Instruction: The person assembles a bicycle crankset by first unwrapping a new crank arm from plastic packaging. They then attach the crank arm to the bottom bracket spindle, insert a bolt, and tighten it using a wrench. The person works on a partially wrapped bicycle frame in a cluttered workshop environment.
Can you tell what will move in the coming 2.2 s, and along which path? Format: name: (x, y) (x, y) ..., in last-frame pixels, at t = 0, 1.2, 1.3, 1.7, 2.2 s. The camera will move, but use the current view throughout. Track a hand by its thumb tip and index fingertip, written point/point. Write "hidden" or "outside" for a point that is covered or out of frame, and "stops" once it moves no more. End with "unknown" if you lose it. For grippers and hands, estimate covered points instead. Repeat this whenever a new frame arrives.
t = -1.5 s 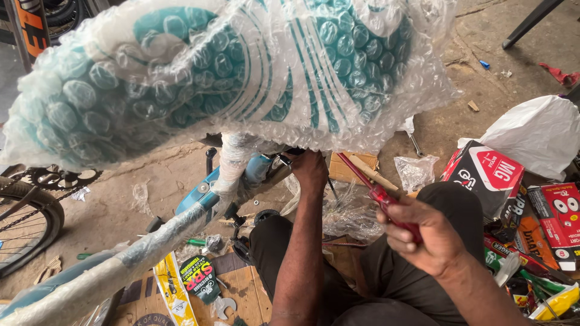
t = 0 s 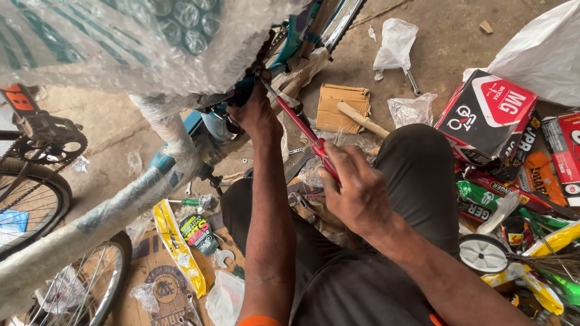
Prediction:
red screwdriver: (313, 139) (316, 135) (313, 136) (319, 134) (302, 128)
left hand: (262, 74)/(255, 73) (272, 98)/(268, 99) (270, 94)/(265, 95) (266, 84)/(259, 87) (258, 72)/(254, 68)
right hand: (321, 169)/(328, 141) (315, 147)/(313, 132) (316, 144)/(318, 129) (328, 143)/(332, 129) (316, 160)/(319, 131)

